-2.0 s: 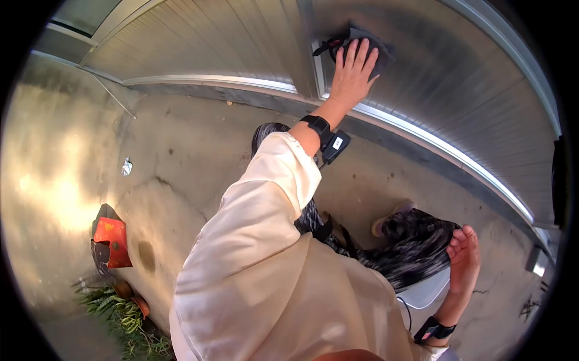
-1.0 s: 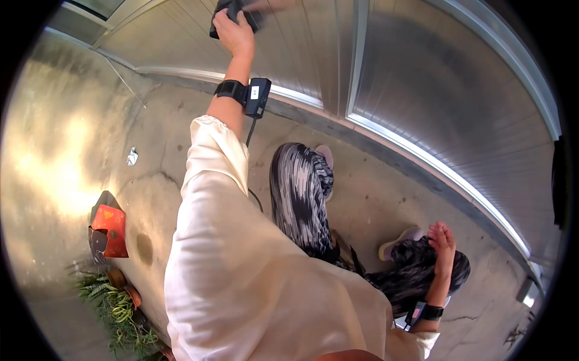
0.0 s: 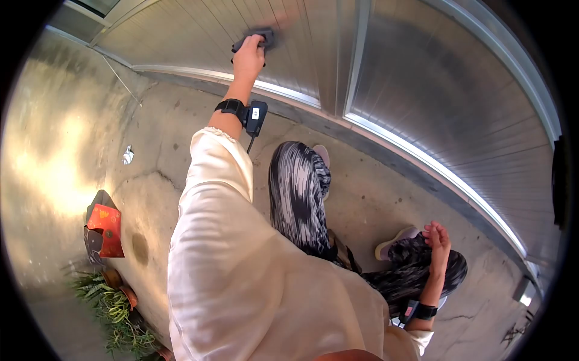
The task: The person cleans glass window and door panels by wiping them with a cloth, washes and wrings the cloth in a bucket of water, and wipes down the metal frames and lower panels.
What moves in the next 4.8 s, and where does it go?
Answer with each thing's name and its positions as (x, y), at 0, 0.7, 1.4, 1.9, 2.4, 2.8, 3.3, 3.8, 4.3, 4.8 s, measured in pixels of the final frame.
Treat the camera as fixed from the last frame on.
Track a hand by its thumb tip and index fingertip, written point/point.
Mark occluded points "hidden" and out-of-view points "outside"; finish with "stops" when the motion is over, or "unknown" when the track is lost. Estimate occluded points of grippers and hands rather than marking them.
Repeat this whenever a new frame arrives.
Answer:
dark gray cleaning cloth: (258, 41) (225, 114) (414, 19) (427, 26) (427, 68) (424, 98) (451, 104) (444, 118) (480, 110) (516, 110)
left hand: (266, 48)/(265, 41) (216, 108)/(211, 100) (425, 38)/(405, 2) (431, 54)/(451, 45) (417, 89)/(443, 88) (410, 111)/(434, 117) (437, 117)/(460, 122) (429, 129)/(448, 132) (470, 124)/(488, 127) (506, 119)/(525, 129)

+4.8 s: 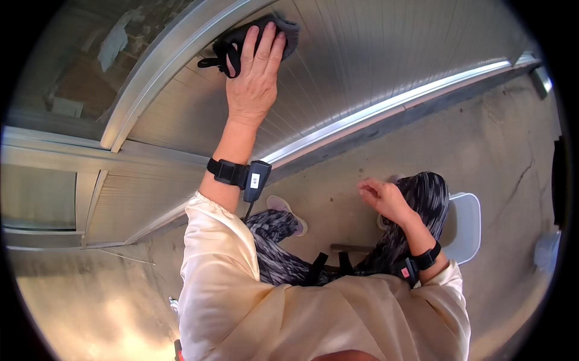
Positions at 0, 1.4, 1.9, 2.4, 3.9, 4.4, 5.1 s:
dark gray cleaning cloth: (256, 42) (336, 93) (326, 67) (317, 33) (323, 119) (306, 96) (245, 93)
left hand: (268, 59)/(282, 34) (331, 107)/(347, 95) (325, 89)/(343, 73) (336, 48)/(357, 27) (317, 132)/(332, 122) (301, 109)/(319, 95) (248, 108)/(264, 88)
right hand: (363, 192)/(362, 185) (362, 198)/(361, 190) (362, 198)/(360, 191) (362, 201)/(361, 193) (361, 210)/(360, 200) stops

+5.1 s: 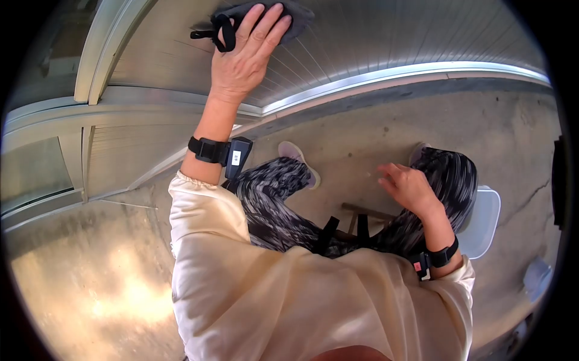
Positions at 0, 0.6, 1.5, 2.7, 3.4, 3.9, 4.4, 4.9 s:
dark gray cleaning cloth: (259, 23) (316, 89) (302, 195) (305, 104) (392, 86) (339, 131) (395, 109) (445, 77)
left hand: (263, 42)/(286, 18) (312, 99)/(329, 87) (285, 178)/(290, 168) (297, 121)/(299, 111) (303, 105)/(303, 95) (320, 117)/(325, 120) (320, 125)/(319, 106) (323, 127)/(326, 115)
right hand: (385, 182)/(386, 170) (382, 182)/(383, 169) (294, 200)/(300, 172) (308, 103)/(306, 101) (396, 74)/(391, 75) (351, 118)/(345, 110) (402, 96)/(405, 95) (453, 84)/(450, 72)

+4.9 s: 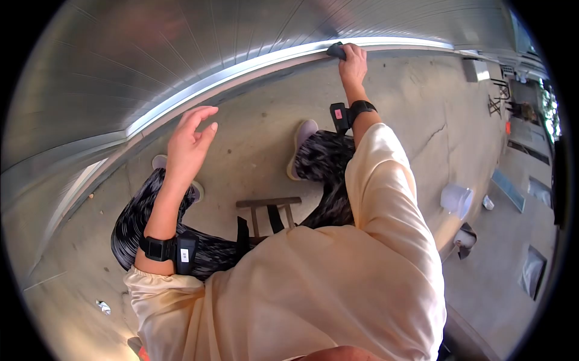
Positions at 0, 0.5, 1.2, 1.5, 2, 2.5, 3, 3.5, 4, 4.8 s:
dark gray cleaning cloth: (337, 51) (318, 49) (317, 54) (288, 59) (204, 90) (151, 121) (161, 117) (234, 78) (149, 126) (242, 108)
left hand: (215, 126)/(216, 110) (214, 129)/(216, 116) (211, 130)/(216, 118) (218, 135)/(220, 124) (198, 140)/(202, 136) (165, 131)/(179, 127) (181, 131)/(196, 130) (208, 134)/(220, 132) (186, 128)/(201, 125) (210, 101)/(187, 85)
right hand: (345, 57)/(343, 46) (324, 57)/(322, 46) (322, 60)/(317, 48) (298, 65)/(292, 55) (214, 91)/(209, 87) (159, 121)/(156, 119) (169, 119)/(167, 115) (242, 83)/(230, 74) (158, 129)/(150, 124) (248, 86)/(235, 88)

